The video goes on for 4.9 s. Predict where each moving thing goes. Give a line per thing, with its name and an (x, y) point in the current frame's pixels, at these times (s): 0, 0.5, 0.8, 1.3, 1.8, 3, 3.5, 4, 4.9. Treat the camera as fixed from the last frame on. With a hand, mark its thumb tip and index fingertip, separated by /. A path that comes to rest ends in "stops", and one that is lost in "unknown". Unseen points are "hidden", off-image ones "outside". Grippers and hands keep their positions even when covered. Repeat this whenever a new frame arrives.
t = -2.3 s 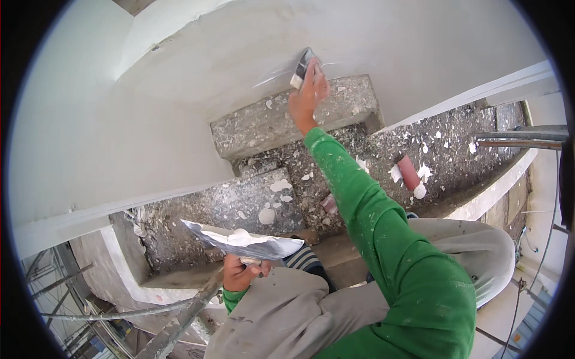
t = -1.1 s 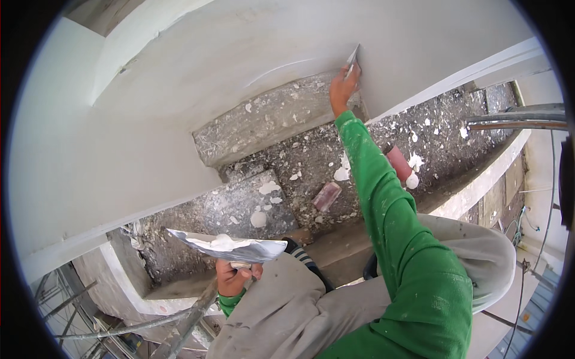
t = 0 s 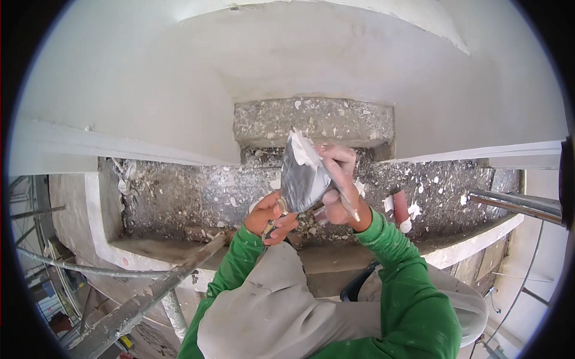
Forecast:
small rectangular metal scraper with pale grip: (334, 184) (378, 130) (322, 156) (410, 104) (414, 97) (407, 111) (402, 101) (273, 89) (360, 131)
wide putty knife with white plaster: (301, 178) (316, 210) (340, 208) (271, 217) (256, 219) (264, 220) (259, 226) (249, 231) (258, 174)
left hand: (274, 206)/(294, 194) (303, 231)/(307, 227) (318, 231)/(322, 227) (270, 242)/(276, 222) (257, 244)/(263, 226) (264, 245)/(270, 226) (262, 251)/(268, 231) (252, 255)/(258, 233) (260, 211)/(261, 195)
right hand: (317, 184)/(317, 152) (382, 139)/(368, 132) (339, 165)/(329, 161) (405, 110)/(408, 113) (403, 101)/(415, 99) (403, 116)/(409, 116) (389, 103)/(404, 102) (261, 104)/(283, 87) (367, 136)/(360, 136)

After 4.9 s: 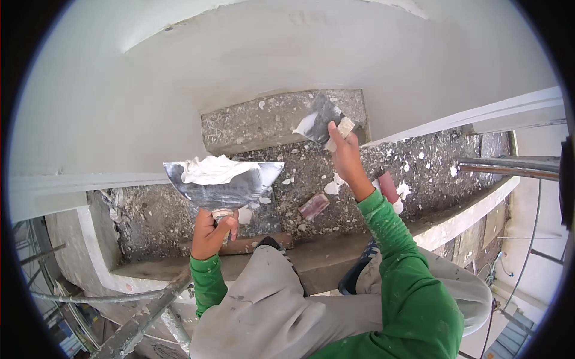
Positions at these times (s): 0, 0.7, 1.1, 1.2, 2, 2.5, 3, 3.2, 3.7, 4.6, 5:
small rectangular metal scraper with pale grip: (323, 121) (370, 89) (347, 78) (317, 86) (258, 198) (479, 150) (391, 150) (423, 117) (389, 130) (396, 214) (379, 121)
wide putty knife with white plaster: (223, 184) (223, 198) (218, 204) (220, 205) (245, 201) (374, 211) (366, 200) (365, 167) (339, 153) (331, 201) (294, 171)
left hand: (231, 220)/(229, 204) (230, 228)/(230, 223) (225, 233)/(228, 237) (226, 237)/(227, 233) (227, 234)/(245, 209) (339, 239)/(345, 231) (346, 254)/(345, 232) (349, 238)/(347, 216) (336, 213)/(336, 197) (309, 234)/(326, 225) (304, 216)/(297, 217)
right hand: (331, 125)/(325, 126) (366, 96)/(371, 94) (333, 85)/(355, 77) (304, 94)/(329, 81) (264, 205)/(234, 174) (485, 137)/(458, 118) (407, 137)/(389, 134) (437, 138)/(426, 129) (394, 145)/(383, 131) (378, 211)/(376, 182) (390, 126)/(379, 123)

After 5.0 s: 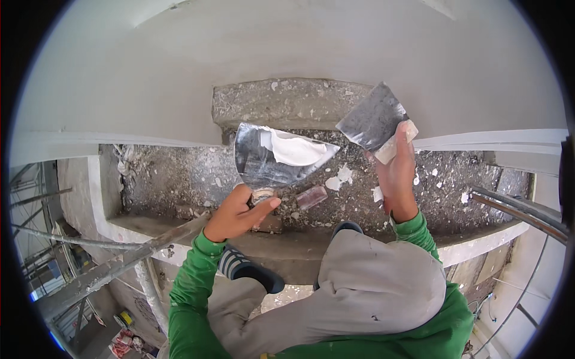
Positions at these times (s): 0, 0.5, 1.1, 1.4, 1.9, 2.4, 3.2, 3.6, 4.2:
small rectangular metal scraper with pale grip: (377, 121) (354, 131) (355, 114) (368, 120) (378, 93) (380, 87) (308, 72) (241, 77) hidden
wide putty knife with white plaster: (277, 157) (284, 146) (339, 199) (307, 190) (158, 234) (140, 256) (131, 289) (133, 287) (233, 200)
left hand: (275, 204)/(271, 204) (286, 179)/(288, 163) (312, 228)/(306, 228) (288, 228)/(282, 229) (164, 275)/(163, 274) (156, 289)/(152, 279) (155, 314)/(151, 308) (156, 315)/(148, 293) (210, 255)/(227, 240)
right hand: (388, 129)/(378, 123) (371, 142)/(360, 136) (370, 129)/(360, 103) (367, 131)/(367, 120) (370, 96)/(374, 97) (373, 92)/(383, 90) (290, 80)/(317, 73) (230, 89)/(251, 77) (279, 182)/(274, 153)

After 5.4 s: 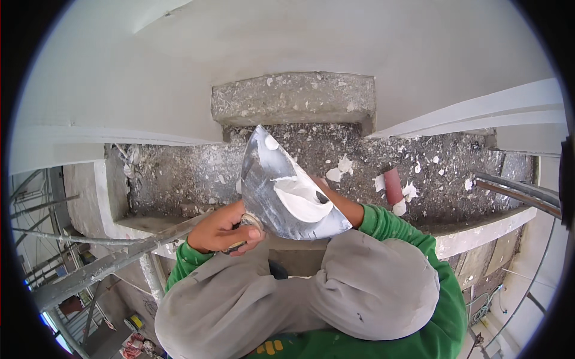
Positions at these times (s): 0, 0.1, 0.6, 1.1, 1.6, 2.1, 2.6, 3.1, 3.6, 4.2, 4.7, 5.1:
small rectangular metal scraper with pale grip: hidden (295, 156) (377, 80) (384, 75) (333, 63) (266, 85) (383, 80) (340, 69) (246, 71) (310, 77) (369, 91) (388, 67)
wide putty knife with white plaster: (286, 193) (267, 178) (208, 199) (189, 210) (180, 232) (164, 246) (170, 232) (163, 241) (160, 259) (227, 195) (202, 195) (188, 207)
left hand: (255, 231)/(268, 215) (244, 223)/(257, 201) (208, 234)/(210, 214) (191, 245)/(193, 222) (183, 261)/(186, 241) (174, 275)/(173, 253) (180, 265)/(180, 242) (174, 272)/(174, 252) (170, 287)/(168, 262) (202, 238)/(219, 222) (215, 231)/(215, 220) (201, 242)/(200, 227)
right hand: (297, 164)/(287, 174) (300, 154)/(295, 154) (372, 86)/(377, 86) (378, 85)/(388, 82) (318, 68)/(344, 61) (263, 89)/(273, 73) (377, 85)/(385, 84) (326, 76)/(348, 67) (232, 82)/(255, 69) (244, 195)/(228, 163) (366, 99)/(371, 94) (380, 71)/(390, 68)

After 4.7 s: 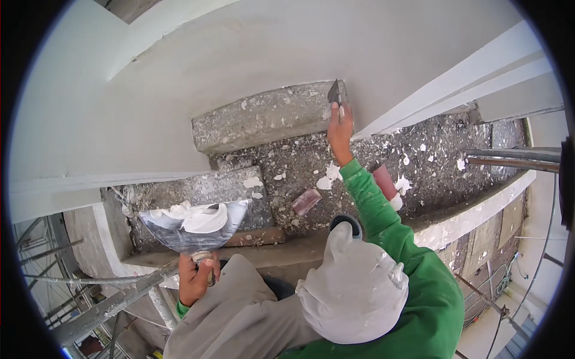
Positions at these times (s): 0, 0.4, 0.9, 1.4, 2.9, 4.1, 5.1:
small rectangular metal scraper with pale grip: (337, 96) (352, 68) (333, 62) (210, 109) (204, 108) (347, 81) (226, 100)
wide putty knife with white plaster: (193, 226) (183, 239) (185, 265) (169, 271) (169, 281) (179, 244) (171, 277)
left hand: (210, 258)/(209, 248) (200, 270)/(197, 256) (197, 291)/(194, 273) (185, 292)/(184, 277) (186, 302)/(186, 285) (193, 277)/(193, 257) (181, 300)/(188, 288)
right hand: (335, 105)/(340, 98) (344, 74)/(354, 69) (315, 66)/(342, 59) (215, 121)/(219, 97) (201, 118)/(214, 100) (343, 90)/(349, 86) (217, 113)/(234, 96)

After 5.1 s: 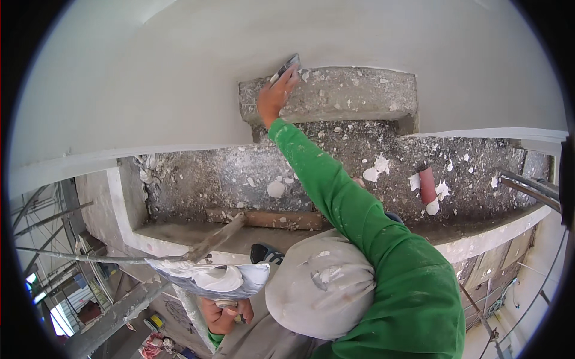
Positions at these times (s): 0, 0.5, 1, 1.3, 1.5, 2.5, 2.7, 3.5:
small rectangular metal scraper with pale grip: (287, 67) (318, 143) (421, 152) (425, 201) (432, 202) (399, 161) (440, 135) (477, 26)
wide putty knife with white plaster: (214, 279) (239, 240) (351, 169) (362, 197) (314, 190) (381, 230) (296, 175) (93, 327)
left hand: (228, 309)/(234, 290) (237, 281)/(248, 249) (322, 209)/(343, 182) (310, 208)/(351, 190) (293, 209)/(307, 193) (327, 263)/(324, 258) (269, 231)/(276, 225) outside/(140, 324)
right hand: (273, 80)/(298, 65) (318, 174)/(301, 126) (429, 152)/(417, 141) (432, 195)/(408, 175) (456, 190)/(428, 161) (406, 166)/(392, 159) (455, 141)/(446, 134) (466, 33)/(478, 33)

